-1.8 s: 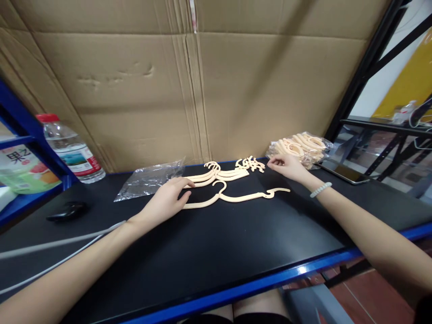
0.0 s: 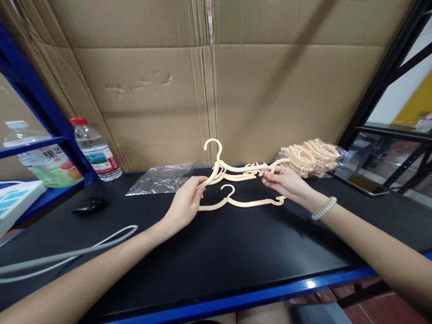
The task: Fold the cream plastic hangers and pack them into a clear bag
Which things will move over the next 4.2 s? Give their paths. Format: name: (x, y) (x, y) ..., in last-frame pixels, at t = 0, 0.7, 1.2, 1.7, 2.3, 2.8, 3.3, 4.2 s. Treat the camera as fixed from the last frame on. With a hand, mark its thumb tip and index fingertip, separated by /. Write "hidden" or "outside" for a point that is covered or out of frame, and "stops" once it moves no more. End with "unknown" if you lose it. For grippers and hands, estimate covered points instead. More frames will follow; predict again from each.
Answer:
cream plastic hanger: (218, 163) (224, 173) (223, 174) (223, 174) (221, 175) (219, 167) (224, 173) (228, 195)
cream hanger end piece: (275, 165) (274, 164) (273, 166) (272, 167) (272, 164) (281, 160) (283, 170) (283, 196)
left hand: (203, 186)/(210, 180) (204, 190)/(210, 187) (203, 191)/(209, 188) (201, 190)/(209, 186) (201, 188)/(208, 184) (204, 189)/(209, 184) (204, 193)/(205, 195) (201, 204)/(202, 207)
right hand: (262, 174)/(265, 173) (269, 174)/(274, 174) (267, 176)/(275, 178) (266, 178)/(272, 179) (263, 177)/(270, 179) (266, 172)/(272, 173) (284, 170)/(281, 167) (280, 198)/(285, 196)

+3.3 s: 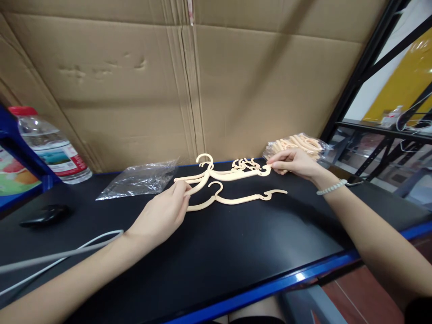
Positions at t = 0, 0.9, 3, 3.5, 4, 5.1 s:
cream plastic hanger: (210, 171) (215, 194) stops
cream hanger end piece: (270, 167) (270, 193) (267, 189) stops
left hand: (187, 195)/(189, 196) (185, 207)/(186, 210) unknown
right hand: (271, 166)/(268, 164) (268, 194)/(272, 192) (263, 171)/(262, 173) (263, 171)/(263, 174) (261, 166)/(258, 167) (257, 157)/(258, 159)

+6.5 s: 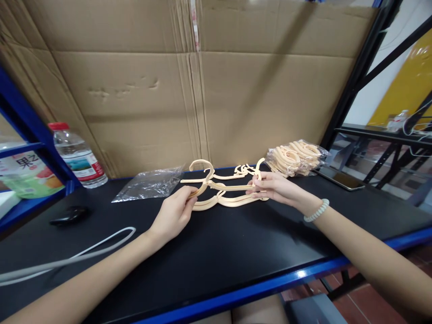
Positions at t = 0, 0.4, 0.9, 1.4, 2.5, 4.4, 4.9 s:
cream plastic hanger: (209, 181) (209, 184) (211, 184) (210, 183) (221, 205) (217, 201) (217, 201)
cream hanger end piece: (259, 167) (256, 171) (257, 169) (262, 169) (274, 194) (270, 195) (270, 195)
left hand: (194, 197)/(198, 197) (196, 199)/(200, 198) (196, 200)/(202, 200) (196, 199)/(203, 198) (198, 212)/(203, 215) unknown
right hand: (252, 182)/(254, 184) (252, 187)/(256, 187) (252, 190)/(258, 187) (252, 190)/(260, 185) (274, 194)/(275, 194) unknown

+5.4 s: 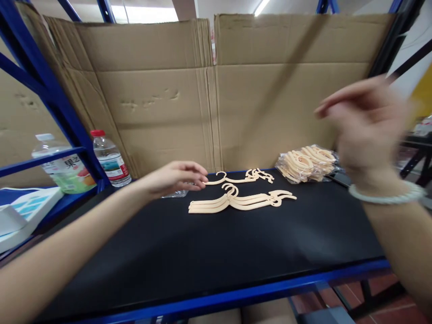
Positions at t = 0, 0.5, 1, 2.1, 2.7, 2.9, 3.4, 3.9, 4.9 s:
cream plastic hanger: (225, 179) (225, 180) (225, 169) (226, 192) (227, 192) (228, 193) (230, 193) (225, 190) (233, 205)
cream hanger end piece: hidden hidden (259, 159) (281, 178) (274, 174) (272, 176) (273, 176) (276, 174) (284, 199)
left hand: (202, 182)/(210, 181) (218, 186)/(217, 182) (212, 178)/(214, 178) (216, 205)/(219, 200) (215, 205)/(218, 201) (215, 205)/(219, 201) (216, 206)/(221, 202) (216, 205)/(219, 201) (216, 216)/(216, 219)
right hand: (299, 123)/(294, 123) (253, 175)/(249, 177) (259, 157)/(257, 158) (268, 185)/(271, 184) (270, 188)/(272, 191) (269, 189)/(271, 192) (267, 192)/(271, 191) (266, 188)/(271, 188) (282, 201)/(285, 200)

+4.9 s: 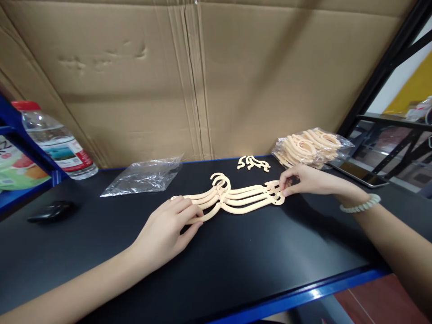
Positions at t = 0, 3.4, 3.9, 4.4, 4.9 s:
cream plastic hanger: (221, 204) (219, 183) stops
cream hanger end piece: (281, 193) hidden hidden (271, 178) (271, 178)
right hand: (279, 196)/(282, 195) (250, 188)/(248, 194) (250, 184)/(250, 191) (275, 155)/(270, 154) (263, 163)/(268, 161)

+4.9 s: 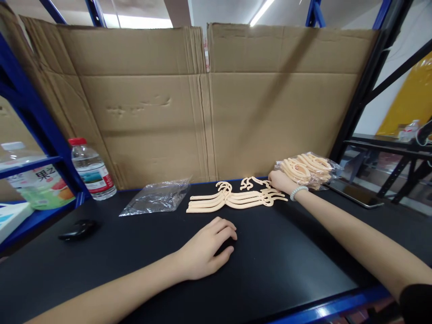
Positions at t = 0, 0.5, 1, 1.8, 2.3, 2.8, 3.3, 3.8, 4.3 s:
cream plastic hanger: (225, 202) (225, 202) (225, 202) (232, 199) (252, 194) (256, 193) (257, 194) (256, 199) (254, 199)
cream hanger end piece: (274, 198) (274, 198) (279, 201) (291, 210) (289, 200) (294, 200) (291, 197) (290, 198) (297, 207)
cream hanger end piece: hidden (267, 178) (242, 178) (184, 198) (188, 198) (191, 199) (197, 200) (194, 201) (186, 210)
left hand: (230, 249)/(239, 244) (231, 249)/(239, 243) (232, 233)/(233, 218) (202, 206)/(197, 209) (205, 209)/(204, 210) (207, 209)/(205, 213) (209, 212)/(207, 216) (212, 219)/(203, 220) (212, 215)/(205, 218)
right hand: (266, 183)/(269, 181) (270, 177)/(271, 178) (255, 178)/(254, 180) (246, 209)/(248, 211) (257, 202)/(258, 207) (259, 198)/(262, 205) (258, 201)/(257, 205) (259, 205)/(256, 208) (258, 206)/(255, 206)

